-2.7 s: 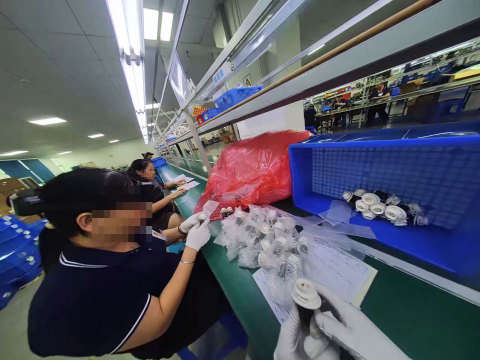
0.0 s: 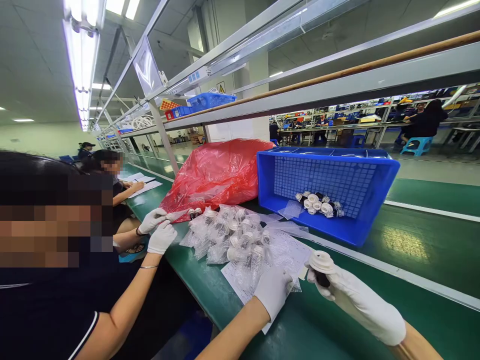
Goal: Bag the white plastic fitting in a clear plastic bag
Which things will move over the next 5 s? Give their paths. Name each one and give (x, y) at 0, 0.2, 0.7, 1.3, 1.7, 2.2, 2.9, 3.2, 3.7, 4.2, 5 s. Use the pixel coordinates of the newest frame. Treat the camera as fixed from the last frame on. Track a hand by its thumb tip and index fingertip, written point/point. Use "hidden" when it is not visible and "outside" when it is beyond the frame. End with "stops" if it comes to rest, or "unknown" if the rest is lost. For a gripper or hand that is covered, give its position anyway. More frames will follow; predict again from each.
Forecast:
white plastic fitting with black stem: (321, 268) (319, 273) (301, 284) (304, 282) (306, 280) (306, 275) (307, 276) (311, 277) (317, 265) (312, 272) (321, 269)
clear bubble wrap bag: (289, 272) (289, 271) (285, 267) (283, 255) (280, 251) (277, 249) (282, 245) (284, 241) (317, 233) (306, 240) (294, 247)
left hand: (294, 280)/(289, 284) (285, 285)/(286, 287) (282, 275)/(284, 276) (284, 272)/(287, 274) (285, 271)/(288, 274) (285, 272)/(290, 275) (295, 266)/(295, 272) (299, 266)/(297, 272) (301, 275)/(303, 279) (299, 270)/(297, 273) (300, 276)/(307, 286)
right hand: (329, 268)/(309, 275) (314, 273)/(308, 279) (298, 289)/(296, 289) (305, 289)/(296, 268) (307, 282)/(295, 272) (307, 276)/(298, 271) (307, 277)/(302, 277) (307, 278)/(301, 273) (314, 266)/(314, 277) (310, 269)/(311, 284) (315, 270)/(314, 268)

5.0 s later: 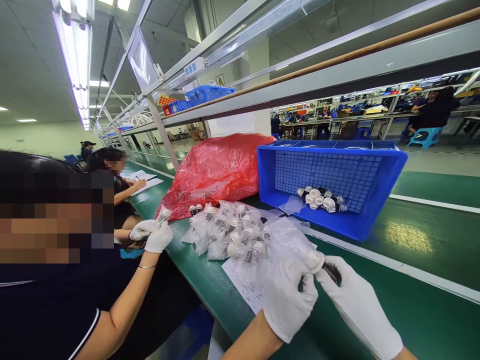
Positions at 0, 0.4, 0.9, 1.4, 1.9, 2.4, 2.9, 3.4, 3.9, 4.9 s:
white plastic fitting with black stem: (322, 265) (324, 268) (323, 270) (324, 266) (325, 262) (324, 267) (323, 268) (320, 269) (319, 274) (330, 262)
clear bubble wrap bag: (294, 243) (301, 238) (306, 234) (306, 237) (301, 234) (291, 245) (292, 244) (295, 241) (305, 240) (306, 231)
left hand: (299, 273)/(307, 282) (308, 262)/(303, 261) (312, 265)/(311, 270) (324, 289)/(325, 298) (308, 265)/(305, 272) (312, 278)/(318, 284) (300, 270)/(302, 283) (307, 266)/(301, 267) (308, 260)/(304, 268) (336, 283)/(317, 276)
right hand: (315, 266)/(314, 264) (318, 269)/(319, 266) (318, 268)/(319, 272) (321, 266)/(321, 268) (321, 263)/(319, 260) (317, 268)/(316, 264) (314, 265)/(315, 251) (319, 271)/(316, 265) (325, 273)/(318, 278) (323, 260)/(324, 260)

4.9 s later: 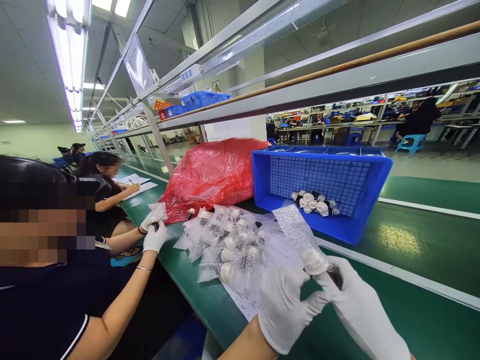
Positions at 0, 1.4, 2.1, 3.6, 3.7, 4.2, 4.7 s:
clear bubble wrap bag: (299, 235) (291, 246) (290, 248) (297, 241) (303, 240) (305, 238) (312, 237)
left hand: (327, 287)/(309, 281) (301, 274)/(307, 292) (305, 273)/(312, 289) (298, 271)/(303, 281) (298, 271)/(304, 281) (294, 269)/(298, 279) (313, 269)/(321, 263)
right hand: (315, 264)/(316, 264) (313, 274)/(317, 280) (309, 276)/(315, 271) (306, 267)/(310, 259) (309, 268)/(314, 259) (310, 268)/(313, 259) (313, 268)/(315, 260)

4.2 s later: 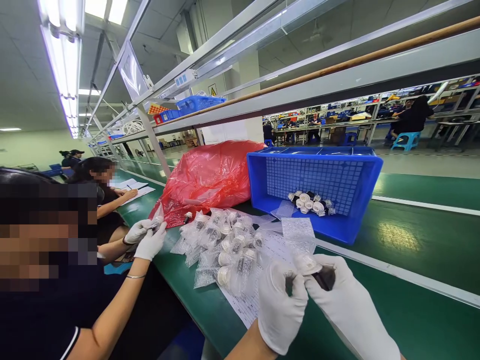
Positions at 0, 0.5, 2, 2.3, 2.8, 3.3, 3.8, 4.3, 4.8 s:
white plastic fitting with black stem: (314, 271) (316, 272) (314, 265) (315, 263) (314, 259) (311, 266) (310, 271) (302, 273) (300, 272)
clear bubble wrap bag: (299, 241) (306, 239) (298, 235) (294, 233) (288, 227) (295, 233) (296, 236) (289, 238) (290, 238)
left hand: (288, 273)/(293, 283) (307, 273)/(314, 267) (292, 268)/(297, 272) (296, 269)/(302, 284) (294, 262)/(302, 275) (285, 262)/(293, 276) (291, 262)/(293, 277) (286, 271)/(289, 285) (286, 271)/(290, 285)
right hand: (304, 271)/(308, 262) (308, 271)/(310, 263) (308, 269)/(306, 250) (311, 267)/(311, 248) (313, 265)/(312, 254) (312, 286)/(308, 244) (312, 285)/(304, 254) (304, 285)/(302, 257) (303, 280)/(300, 253)

